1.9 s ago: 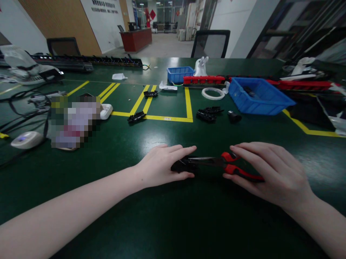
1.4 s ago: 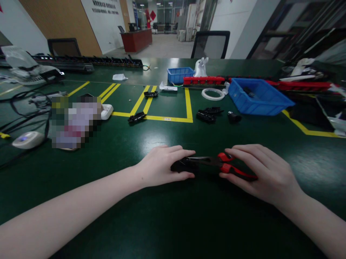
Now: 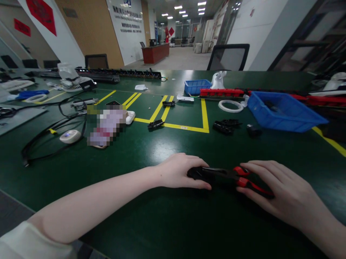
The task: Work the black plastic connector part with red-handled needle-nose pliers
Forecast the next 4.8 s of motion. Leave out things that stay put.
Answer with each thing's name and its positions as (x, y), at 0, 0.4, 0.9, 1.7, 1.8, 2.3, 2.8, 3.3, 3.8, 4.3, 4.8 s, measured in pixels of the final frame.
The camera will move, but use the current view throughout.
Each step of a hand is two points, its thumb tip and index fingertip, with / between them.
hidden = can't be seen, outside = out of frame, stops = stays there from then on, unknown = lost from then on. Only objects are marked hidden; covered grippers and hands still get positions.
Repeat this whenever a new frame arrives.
red-handled needle-nose pliers: (237, 176) (240, 176) (240, 178) (243, 178) (244, 178) (245, 174) (240, 176) (243, 175) (242, 174) (242, 174) (244, 178)
black plastic connector part: (199, 174) (200, 174) (200, 175) (199, 174) (200, 173) (200, 166) (198, 171) (199, 171) (203, 173) (202, 171) (202, 180)
left hand: (212, 191)/(209, 175) (212, 191)/(208, 175) (212, 191)/(210, 175) (212, 192)/(211, 173) (212, 194)/(212, 174) (212, 184)/(210, 159) (209, 186)/(208, 168) (203, 180)/(209, 165) (216, 194)/(211, 150) (210, 187)/(212, 154) (210, 195)/(218, 166)
right hand: (242, 183)/(241, 166) (244, 181)/(241, 163) (245, 183)/(243, 167) (249, 186)/(248, 165) (248, 185)/(248, 164) (248, 183)/(250, 163) (246, 184)/(242, 165) (248, 182)/(245, 163) (246, 183)/(244, 163) (246, 182)/(243, 161) (247, 186)/(243, 165)

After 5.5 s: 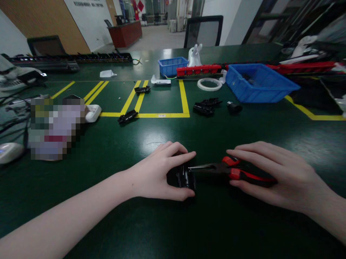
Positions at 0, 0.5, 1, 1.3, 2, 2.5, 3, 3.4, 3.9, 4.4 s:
red-handled needle-nose pliers: (229, 169) (230, 173) (228, 173) (225, 171) (226, 171) (228, 166) (221, 169) (224, 168) (222, 168) (230, 162)
black plastic connector part: (184, 177) (184, 179) (182, 178) (180, 182) (178, 179) (183, 162) (184, 166) (184, 166) (184, 166) (187, 167)
left hand: (190, 193)/(199, 153) (188, 197)/(201, 157) (186, 192)/(200, 156) (182, 191)/(202, 160) (187, 191)/(206, 160) (187, 176)/(194, 146) (189, 176)/(192, 159) stops
right hand: (235, 176)/(226, 153) (235, 181)/(228, 157) (234, 181)/(227, 160) (229, 179)/(223, 159) (230, 179)/(223, 159) (231, 173)/(229, 154) (226, 179)/(223, 158) (227, 177)/(223, 157) (226, 177)/(223, 157) (231, 169)/(229, 145)

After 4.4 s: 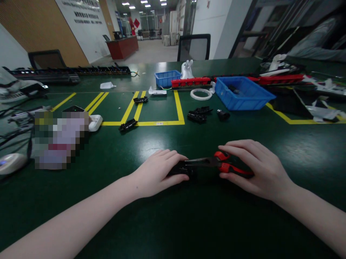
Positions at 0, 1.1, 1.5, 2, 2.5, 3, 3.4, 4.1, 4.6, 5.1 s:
red-handled needle-nose pliers: (220, 163) (209, 152) (209, 148) (211, 149) (213, 167) stops
right hand: (221, 169)/(218, 148) (219, 157)/(214, 139) (216, 155)/(213, 134) (219, 156)/(221, 142) (223, 173)/(218, 152) (223, 173)/(219, 153) (223, 176)/(218, 158) stops

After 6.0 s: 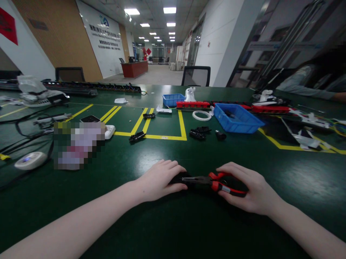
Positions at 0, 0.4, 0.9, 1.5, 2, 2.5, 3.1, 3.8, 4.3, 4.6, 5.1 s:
red-handled needle-nose pliers: (212, 182) (210, 184) (211, 184) (211, 184) (211, 183) (212, 183) (210, 181) (213, 181) (214, 179) (214, 177) (212, 151)
right hand: (222, 188)/(217, 172) (219, 190)/(213, 173) (221, 189)/(215, 172) (221, 190)/(215, 174) (220, 190)/(215, 174) (222, 189)/(217, 173) (218, 188)/(214, 175) (221, 187)/(217, 173) (224, 186)/(219, 168) (222, 184)/(218, 166) (219, 152)/(213, 139)

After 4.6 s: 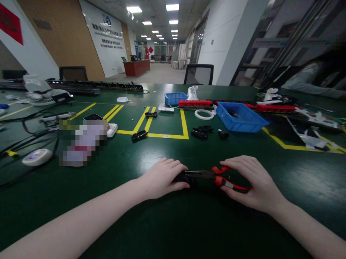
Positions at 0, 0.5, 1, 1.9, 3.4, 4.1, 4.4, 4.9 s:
red-handled needle-nose pliers: (216, 176) (214, 150) (213, 123) (211, 152) (210, 155) stops
black plastic connector part: (184, 178) (185, 179) (184, 178) (186, 157) (188, 161) stops
left hand: (188, 186)/(188, 174) (189, 186)/(190, 174) (188, 185)/(188, 173) (194, 162)/(192, 154) (197, 169)/(190, 160) (196, 169)/(192, 156) (198, 170)/(191, 159) (196, 170)/(193, 156)
right hand: (224, 183)/(221, 165) (222, 152)/(215, 137) (209, 125)/(209, 115) (209, 160)/(207, 147) (214, 151)/(208, 150) stops

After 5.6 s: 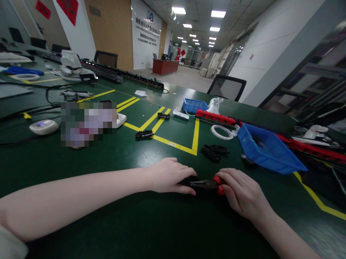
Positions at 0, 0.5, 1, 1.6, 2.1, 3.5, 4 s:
right hand: (222, 182)/(216, 177) (216, 184)/(214, 179) (216, 186)/(208, 169) (215, 187)/(213, 182) stops

